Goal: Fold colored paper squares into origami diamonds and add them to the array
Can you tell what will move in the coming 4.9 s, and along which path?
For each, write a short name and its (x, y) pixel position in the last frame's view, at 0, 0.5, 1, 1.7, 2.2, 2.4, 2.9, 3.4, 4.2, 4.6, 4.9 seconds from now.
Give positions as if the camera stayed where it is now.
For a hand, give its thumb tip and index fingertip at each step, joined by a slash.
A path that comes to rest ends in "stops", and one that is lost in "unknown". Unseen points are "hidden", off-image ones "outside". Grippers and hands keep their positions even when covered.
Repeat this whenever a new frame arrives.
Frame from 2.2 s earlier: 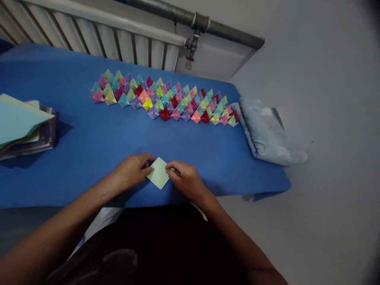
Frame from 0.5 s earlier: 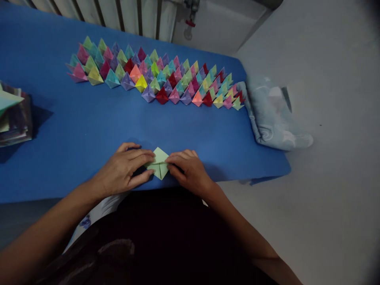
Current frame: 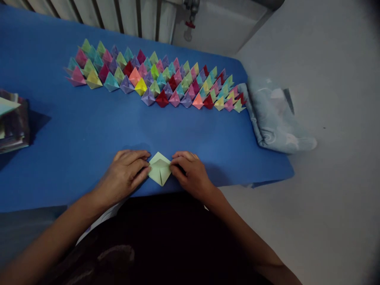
pale green origami paper: (160, 169) (160, 168) (161, 168) (157, 169) (157, 169) (157, 169) (158, 169) (157, 169) (161, 168) (159, 168) (158, 158)
left hand: (150, 167)/(150, 167) (149, 163)/(146, 167) (145, 165)/(159, 165) (148, 177)/(156, 169) (149, 172)/(150, 169) (150, 168)/(149, 168) (151, 163)/(146, 164) (152, 162)/(148, 162) (150, 167)/(153, 170) (153, 160)/(164, 155) (155, 162)/(150, 162)
right hand: (171, 164)/(168, 166) (171, 162)/(172, 166) (172, 161)/(169, 165) (161, 176)/(157, 171) (159, 168)/(157, 170) (158, 166)/(158, 168) (159, 165)/(161, 166) (161, 167)/(154, 163) (170, 154)/(162, 147) (179, 156)/(171, 151) (185, 157)/(179, 152)

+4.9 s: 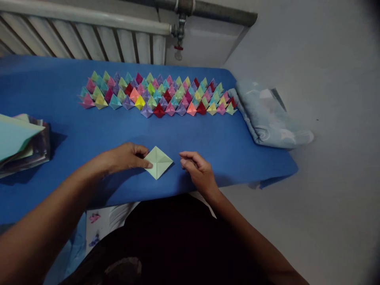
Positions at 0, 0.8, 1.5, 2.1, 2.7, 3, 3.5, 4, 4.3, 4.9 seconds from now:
pale green origami paper: (157, 162) (161, 161) (157, 160) (159, 171) (159, 166) (159, 166) (160, 165) (162, 166) (162, 166) (165, 165)
left hand: (154, 165)/(150, 166) (159, 160)/(156, 163) (148, 156)/(150, 157) (150, 177)/(154, 175) (151, 168)/(148, 171) (151, 167)/(146, 173) (149, 171)/(161, 170) (159, 168)/(156, 171) (158, 169)/(155, 172) (159, 166)/(158, 172)
right hand: (181, 159)/(176, 155) (161, 162)/(155, 159) (163, 155)/(160, 159) (169, 175)/(165, 173) (169, 165)/(170, 169) (169, 165)/(171, 168) (169, 165)/(172, 167) (180, 163)/(178, 161) stops

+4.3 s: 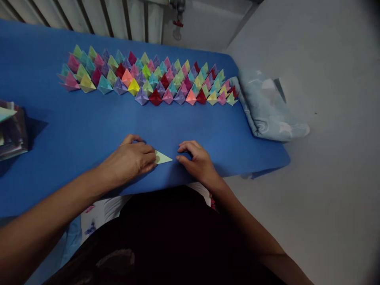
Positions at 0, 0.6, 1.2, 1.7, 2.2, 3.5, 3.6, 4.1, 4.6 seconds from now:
pale green origami paper: (160, 158) (163, 157) (159, 139) (158, 142) (154, 144) (153, 150) (151, 150) (145, 148) (152, 148)
left hand: (156, 161)/(152, 164) (156, 158)/(156, 164) (154, 145)/(157, 145) (150, 142)/(152, 137) (148, 143)/(148, 136) (147, 144)/(143, 136) (145, 145)/(144, 137) (142, 140)/(144, 130) (144, 151)/(149, 143)
right hand: (179, 155)/(178, 153) (178, 154)/(176, 154) (153, 145)/(159, 148) (163, 142)/(159, 138) (164, 145)/(154, 142) (163, 153)/(157, 140) (161, 154)/(154, 142) (155, 155)/(145, 142) (165, 149)/(154, 143)

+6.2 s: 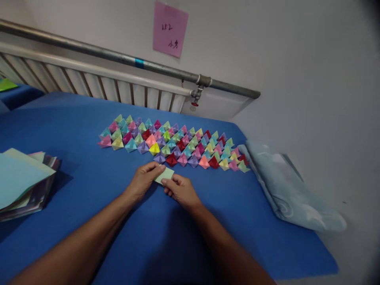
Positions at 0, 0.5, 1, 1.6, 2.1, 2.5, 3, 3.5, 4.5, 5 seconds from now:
left hand: (168, 167)/(162, 174) (166, 163)/(162, 172) (166, 169)/(161, 170) (166, 174)/(167, 167) (163, 179)/(165, 173) (163, 180)/(165, 173) (167, 173)/(166, 173) (168, 172)/(165, 162) (168, 171)/(165, 166) (168, 172)/(164, 171)
right hand: (160, 180)/(164, 185) (162, 179)/(165, 187) (162, 175)/(164, 183) (170, 174)/(173, 175) (172, 181)/(169, 173) (170, 181)/(169, 173) (171, 173)/(171, 172) (172, 172)/(174, 172) (172, 172)/(170, 166) (171, 173)/(167, 169)

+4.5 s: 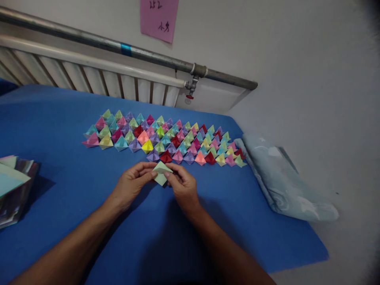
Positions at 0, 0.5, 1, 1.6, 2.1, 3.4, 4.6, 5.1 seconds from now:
pale green origami paper: (161, 173) (161, 175) (159, 177) (157, 181) (157, 183) (166, 168) (156, 185) (149, 184)
left hand: (161, 171)/(158, 165) (161, 172)/(157, 171) (162, 170)/(157, 169) (161, 172)/(157, 174) (160, 171)/(156, 175) (161, 172)/(158, 176) (159, 176)/(155, 176) (156, 173)/(151, 169)
right hand: (165, 172)/(163, 165) (164, 173)/(161, 169) (166, 172)/(161, 170) (164, 175)/(158, 173) (160, 173)/(161, 182) (163, 172)/(163, 174) (162, 183)/(156, 184) (166, 184)/(151, 179)

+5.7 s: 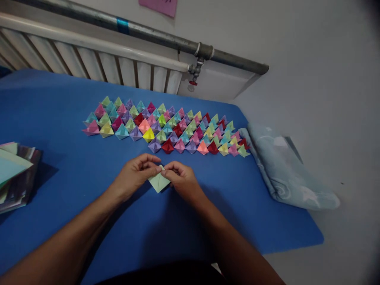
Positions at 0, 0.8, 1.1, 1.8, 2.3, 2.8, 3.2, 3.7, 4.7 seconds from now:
pale green origami paper: (159, 180) (152, 174) (152, 174) (156, 168) (156, 169) (155, 164) (154, 165) (157, 171) (158, 170)
left hand: (165, 168)/(161, 162) (159, 164)/(151, 168) (159, 165)/(151, 168) (159, 164)/(155, 166) (158, 161)/(154, 168) (159, 159)/(153, 161) (161, 159)/(154, 162) (162, 166)/(157, 170) (164, 171)/(156, 177)
right hand: (161, 169)/(164, 174) (160, 178)/(150, 173) (157, 178)/(149, 175) (157, 169)/(159, 170) (158, 168)/(165, 164) (162, 161)/(162, 168) (162, 162)/(163, 169) (161, 166)/(162, 171) (160, 167)/(161, 171)

